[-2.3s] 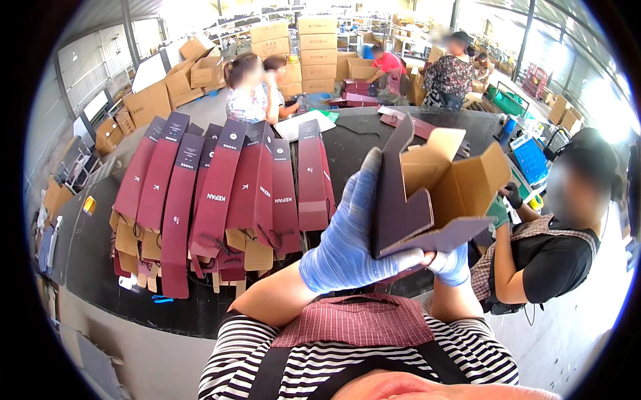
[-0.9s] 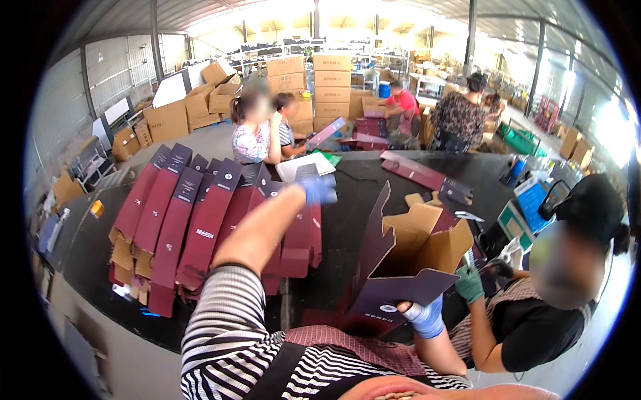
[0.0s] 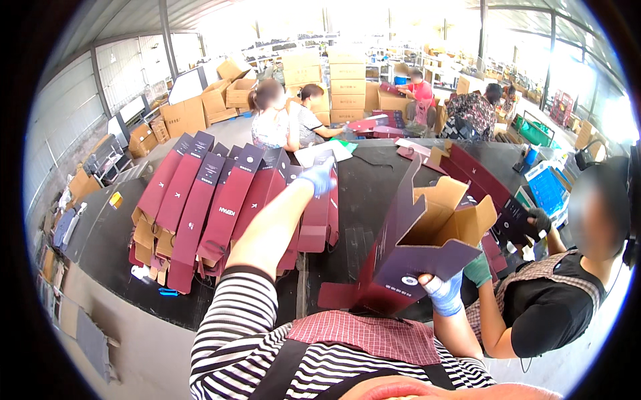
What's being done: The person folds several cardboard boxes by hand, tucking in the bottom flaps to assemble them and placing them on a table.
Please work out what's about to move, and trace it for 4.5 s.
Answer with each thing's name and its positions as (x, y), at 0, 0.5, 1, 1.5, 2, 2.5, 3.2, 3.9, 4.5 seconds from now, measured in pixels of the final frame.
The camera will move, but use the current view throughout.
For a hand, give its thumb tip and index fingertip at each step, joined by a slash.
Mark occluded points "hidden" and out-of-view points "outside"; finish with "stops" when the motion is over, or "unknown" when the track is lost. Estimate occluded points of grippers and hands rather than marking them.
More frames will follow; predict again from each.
maroon and navy cardboard box: (416, 245) (407, 234) (407, 235) (402, 237) (397, 243) (400, 245) (388, 231) (354, 250) (365, 266)
left hand: (330, 181)/(326, 163) (326, 119)/(317, 101) (331, 267)/(332, 255) (314, 314)/(316, 300) (310, 312)/(312, 297) (317, 313)/(319, 297) (324, 246)/(320, 223) (333, 285)/(311, 201) (345, 311)/(338, 233)
right hand: (411, 279)/(425, 255) (410, 270)/(421, 249) (406, 270)/(416, 253) (404, 270)/(416, 233) (392, 276)/(427, 211) (412, 267)/(417, 243) (429, 220)/(410, 195) (356, 294)/(375, 208) (436, 262)/(411, 186)

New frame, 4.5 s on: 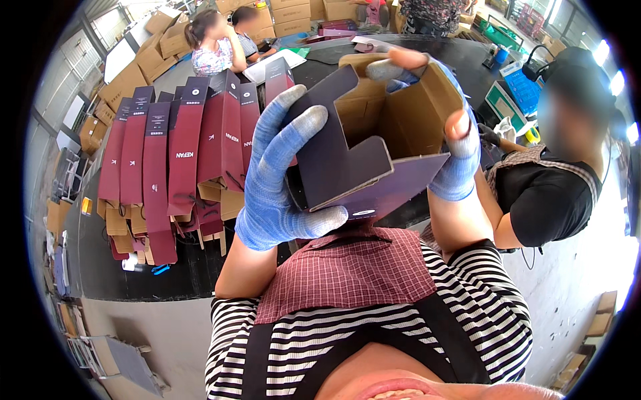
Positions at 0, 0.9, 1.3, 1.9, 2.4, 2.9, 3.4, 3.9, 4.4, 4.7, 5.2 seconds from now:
maroon and navy cardboard box: (366, 150) (369, 138) (369, 137) (367, 142) (364, 146) (366, 157) (375, 149) (386, 142) (382, 139) (385, 133) (380, 140)
left hand: (348, 217)/(322, 113) (354, 207)/(332, 111) (356, 205)/(337, 117) (351, 209)/(337, 121) (354, 224)/(341, 127) (350, 223)/(336, 128) (355, 221)/(355, 119) (366, 209)/(359, 135) (358, 217)/(354, 137) (368, 203)/(386, 119) (369, 196)/(379, 143)
right hand: (465, 130)/(405, 48) (391, 166)/(400, 88) (410, 140)/(410, 75) (402, 149)/(406, 75) (408, 158)/(411, 83) (403, 164)/(410, 87) (409, 151)/(414, 80) (409, 147)/(405, 78) (405, 147)/(403, 75) (409, 143)/(404, 71) (401, 156)/(406, 63)

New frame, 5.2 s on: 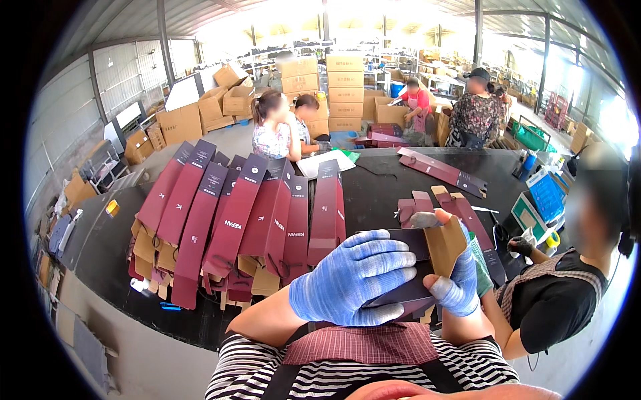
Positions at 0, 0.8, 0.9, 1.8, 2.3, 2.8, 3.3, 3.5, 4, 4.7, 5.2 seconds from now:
maroon and navy cardboard box: (416, 268) (407, 267) (408, 269) (395, 272) (395, 269) (395, 263) (393, 264) (393, 263) (393, 270) (392, 253) (394, 249)
left hand: (399, 307)/(415, 270) (400, 309)/(415, 272) (400, 310)/(416, 272) (398, 319)/(412, 278) (395, 317)/(404, 263) (389, 318)/(390, 239) (392, 316)/(391, 245) (391, 316)/(390, 246) (391, 321)/(392, 249) (390, 298)/(383, 236) (385, 286)/(376, 233)
right hand: (429, 281)/(444, 210) (438, 290)/(436, 242) (435, 290)/(424, 250) (415, 304)/(403, 266) (426, 288)/(414, 261) (422, 274)/(415, 253) (415, 275)/(410, 255) (414, 276)/(408, 256) (415, 279)/(406, 250) (420, 272)/(410, 246) (404, 286)/(423, 214)

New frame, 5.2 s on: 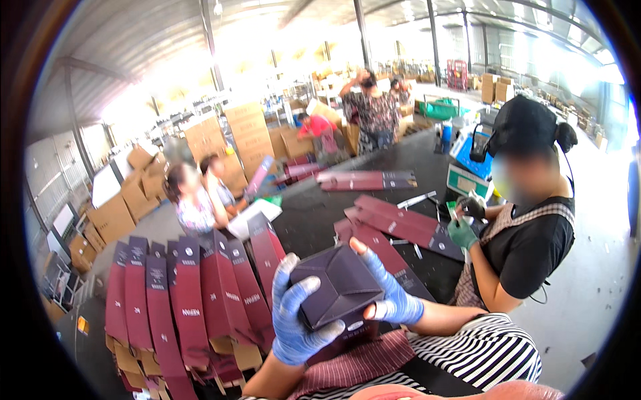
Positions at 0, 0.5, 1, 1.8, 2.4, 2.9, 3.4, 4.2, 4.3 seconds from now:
maroon and navy cardboard box: (335, 290) (337, 292) (332, 276) (266, 270) (259, 264) stops
maroon and navy cardboard box: (389, 258) (389, 258) (389, 258) (389, 258) (374, 272) (365, 271) (360, 279) (354, 295) (354, 297)
left hand: (345, 325)/(311, 283) (348, 325)/(287, 275) (353, 344)/(321, 307) (260, 294)/(247, 286) (270, 315)/(260, 301) (352, 341)/(345, 323) (347, 322)/(343, 315) (340, 327)/(330, 314) (341, 327)/(333, 313)
right hand: (362, 319)/(351, 242) (363, 317)/(354, 241) (352, 308)/(353, 261) (327, 309)/(326, 297) (406, 296)/(420, 277) (393, 315)/(404, 293) (391, 308)/(391, 311) (395, 301)/(389, 293) (399, 298)/(391, 290)

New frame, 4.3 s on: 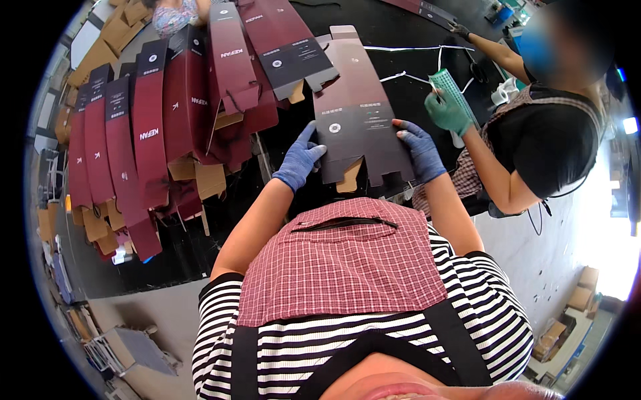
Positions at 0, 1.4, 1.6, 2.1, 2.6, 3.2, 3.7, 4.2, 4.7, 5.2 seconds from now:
maroon and navy cardboard box: (354, 110) outside (309, 2) (345, 36) (296, 43) (269, 32) (364, 19) (364, 52) (361, 50) (377, 28)
left hand: (324, 147)/(318, 126) (401, 184)/outside (339, 100)/(314, 2) (250, 47)/outside outside outside outside unknown
right hand: (401, 134)/(395, 120) outside outside outside outside (269, 198)/outside (338, 56)/outside (433, 96)/outside (445, 48)/outside (437, 56)/outside

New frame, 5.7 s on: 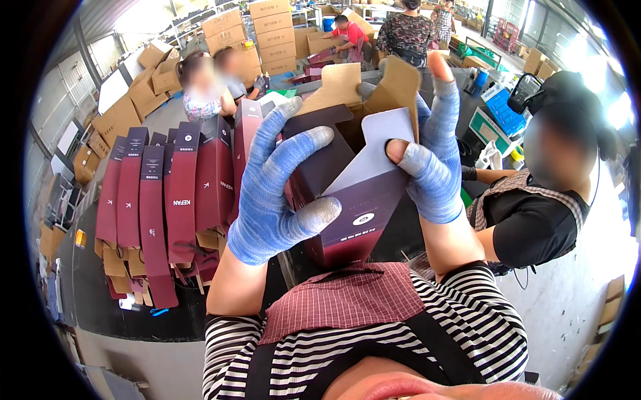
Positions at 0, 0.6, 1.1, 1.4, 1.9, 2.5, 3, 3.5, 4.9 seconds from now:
maroon and navy cardboard box: (351, 170) (352, 169) (355, 173) (347, 178) (346, 189) (343, 200) (348, 193) (343, 196) (351, 194)
left hand: (340, 209)/(319, 131) (335, 234)/(308, 62) (327, 241)/(315, 81) (337, 237)/(341, 111) (346, 244)/(354, 177) (344, 237)/(355, 189) (352, 241)/(355, 187) (358, 252)/(339, 192) (359, 253)/(343, 195)
right hand: (391, 149)/(416, 57) (389, 152)/(387, 73) (394, 153)/(399, 76) (399, 149)/(412, 77) (388, 164)/(376, 90) (370, 199)/(336, 168) (371, 176)/(352, 157) (367, 203)/(352, 172) (371, 197)/(347, 159)

